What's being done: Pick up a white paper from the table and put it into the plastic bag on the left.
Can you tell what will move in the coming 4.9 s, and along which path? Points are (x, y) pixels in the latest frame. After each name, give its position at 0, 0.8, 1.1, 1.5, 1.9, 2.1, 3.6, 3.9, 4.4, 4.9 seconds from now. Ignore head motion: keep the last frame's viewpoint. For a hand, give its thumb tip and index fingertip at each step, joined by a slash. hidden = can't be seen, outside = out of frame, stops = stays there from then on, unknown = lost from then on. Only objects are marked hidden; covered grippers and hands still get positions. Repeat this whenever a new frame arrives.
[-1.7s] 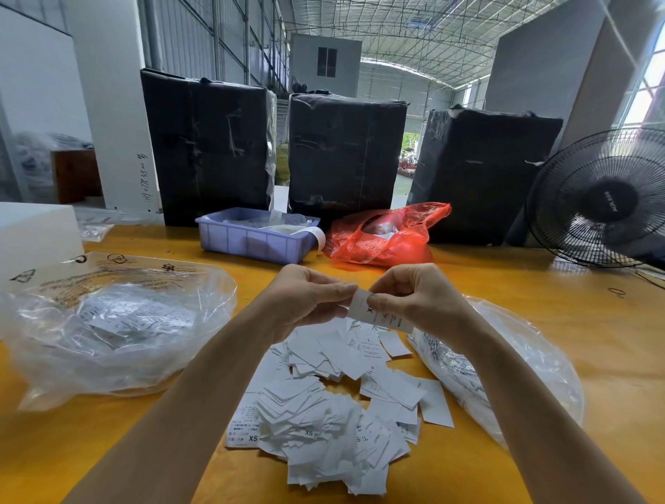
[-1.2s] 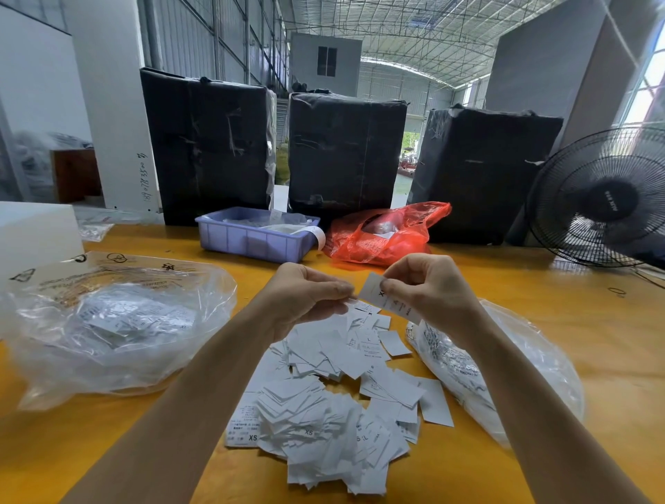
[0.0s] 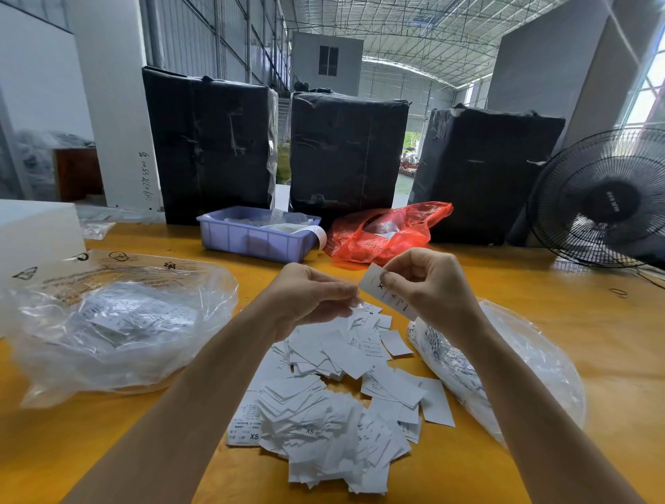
white paper label: (387, 291) (377, 307) (373, 314) (350, 307) (344, 310) (349, 306) hidden hidden hidden hidden
small clear plastic sleeve: hidden hidden hidden hidden hidden hidden hidden hidden (344, 304) (337, 289)
left hand: (361, 289)/(360, 295) (360, 287)/(359, 292) (368, 297)/(366, 299) (367, 281)/(362, 285) (360, 276)/(353, 284) (359, 275)/(352, 285) (245, 258)/(216, 230) (282, 257)/(262, 233) (347, 306)/(334, 297) (331, 280)/(331, 289)
right hand: (380, 275)/(380, 273) (365, 292)/(368, 291) (361, 300)/(363, 283) (364, 281)/(364, 265) (347, 300)/(342, 288) (363, 283)/(358, 274) (464, 336)/(466, 335) (456, 310)/(459, 320) (340, 312)/(349, 320) (374, 334)/(373, 350)

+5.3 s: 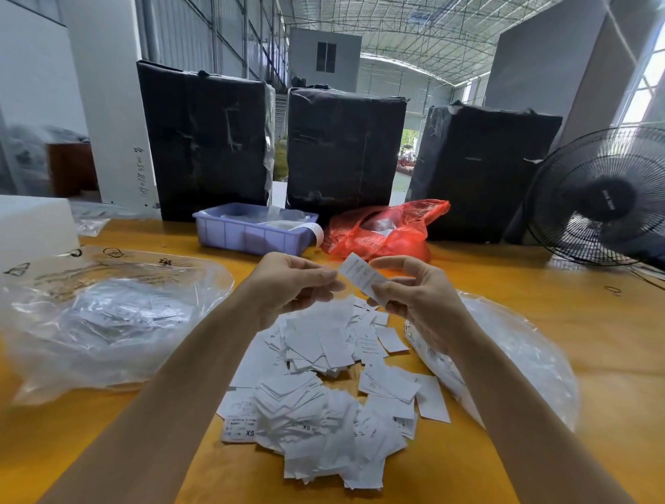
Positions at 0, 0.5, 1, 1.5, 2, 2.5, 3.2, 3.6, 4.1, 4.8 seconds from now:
white paper label: (364, 276) (347, 317) (355, 279) (379, 267) (372, 278) (390, 265) stops
left hand: (339, 273)/(338, 280) (351, 275)/(336, 261) (369, 290)/(356, 286) (348, 293)/(336, 280) (358, 285)/(344, 274) stops
right hand: (370, 288)/(367, 269) (333, 302)/(332, 311) (351, 288)/(353, 285) (378, 271)/(383, 255) (362, 293)/(365, 287) (368, 268)/(376, 264) stops

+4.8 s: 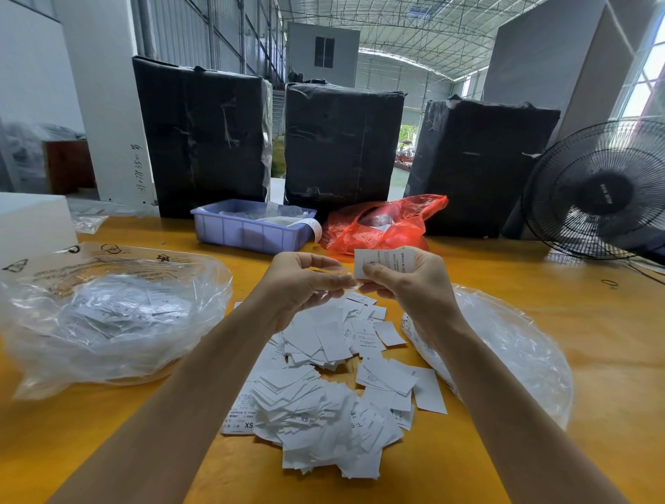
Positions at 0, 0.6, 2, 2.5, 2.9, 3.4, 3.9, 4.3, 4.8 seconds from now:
white paper label: (384, 262) (378, 268) (343, 285) (335, 284) (340, 294) hidden hidden hidden hidden
left hand: (357, 280)/(343, 268) (352, 277)/(339, 267) (343, 259)/(339, 266) (337, 255)/(336, 261) (347, 258)/(348, 275) (205, 260)/(200, 269) (177, 277)/(155, 269) (346, 287)/(335, 263) (365, 313)/(358, 290)
right hand: (363, 263)/(372, 260) (356, 273)/(364, 270) (356, 266)/(365, 251) (334, 282)/(342, 261) (358, 278)/(357, 279) (427, 286)/(421, 290) (465, 340)/(471, 339) (466, 322)/(486, 323) (472, 324)/(501, 338)

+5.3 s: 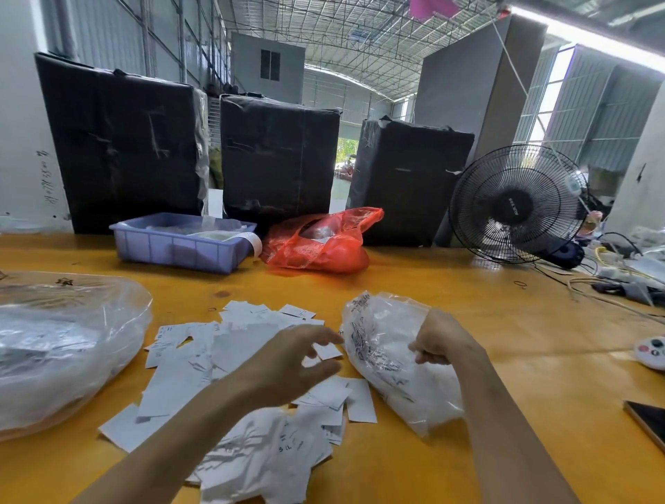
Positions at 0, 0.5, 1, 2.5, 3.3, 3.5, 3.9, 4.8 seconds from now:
white paper label: hidden hidden hidden hidden hidden hidden (280, 359) (307, 312)
small clear plastic sleeve: hidden hidden hidden (255, 300) (243, 297) (241, 298) (261, 305) (277, 310)
left hand: (342, 360)/(348, 337) (354, 373)/(350, 329) (328, 340)/(324, 298) (258, 301)/(251, 304) (252, 318)/(243, 297) (250, 316)/(244, 297) (263, 309)/(257, 303) (278, 323)/(278, 303)
right hand: (415, 347)/(423, 354) (437, 334)/(441, 325) (437, 318)/(447, 325) (246, 359)/(269, 347) (276, 345)/(281, 354) (253, 354)/(275, 366) (269, 367)/(276, 346) (300, 315)/(298, 301)

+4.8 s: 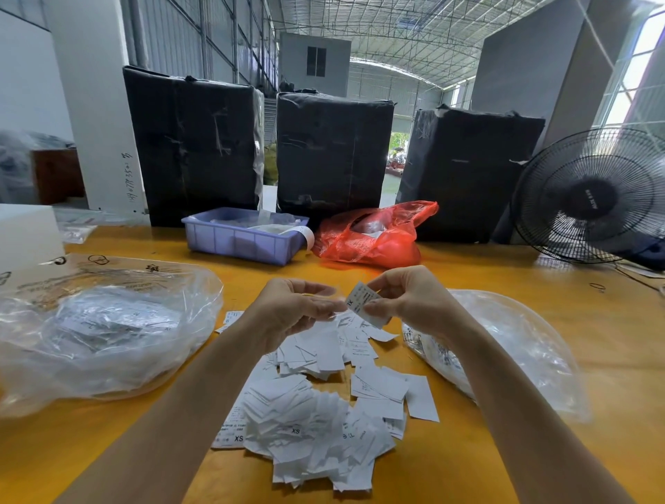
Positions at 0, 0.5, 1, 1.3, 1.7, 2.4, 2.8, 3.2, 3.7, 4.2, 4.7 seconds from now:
white paper label: (368, 304) (366, 307) (378, 301) (381, 295) (376, 296) (375, 307) (375, 302) (373, 309) (381, 301) (372, 317) (374, 311)
left hand: (343, 314)/(340, 294) (345, 312)/(338, 296) (349, 311)/(339, 295) (349, 308)/(339, 295) (349, 308)/(338, 296) (351, 297)/(348, 304) (351, 297)/(350, 306) (357, 302)/(354, 313) (352, 299)/(354, 314) (356, 304)/(352, 318) (354, 306)/(353, 317)
right hand: (361, 308)/(359, 293) (359, 310)/(358, 298) (363, 290)/(364, 286) (367, 284)/(368, 279) (363, 287)/(367, 287) (360, 297)/(365, 305) (361, 288)/(368, 296) (356, 297)/(362, 304) (364, 290)/(369, 297) (349, 308)/(355, 308) (353, 306)/(355, 299)

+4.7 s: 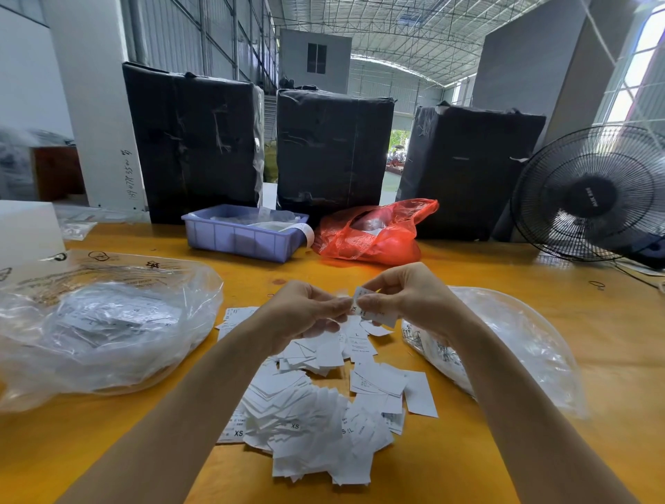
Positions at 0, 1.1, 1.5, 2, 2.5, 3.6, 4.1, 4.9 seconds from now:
white paper label: (373, 308) (350, 308) (337, 315) (334, 315) (349, 322) hidden hidden hidden
small clear plastic sleeve: (348, 301) (344, 312) (337, 315) (334, 315) (349, 320) hidden hidden hidden
small clear plastic sleeve: hidden hidden hidden hidden hidden hidden (415, 279) (355, 299)
left hand: (353, 303)/(352, 314) (358, 296)/(358, 300) (349, 290)/(346, 293) (340, 279)/(340, 288) (350, 292)/(342, 303) (181, 270)/(161, 268) (364, 276)/(356, 290) (354, 294)/(347, 301)
right hand: (352, 302)/(355, 296) (348, 307)/(355, 275) (338, 294)/(338, 283) (341, 297)/(343, 295) (356, 299)/(359, 292) (467, 346)/(480, 353) (415, 301)/(410, 289) (352, 302)/(353, 315)

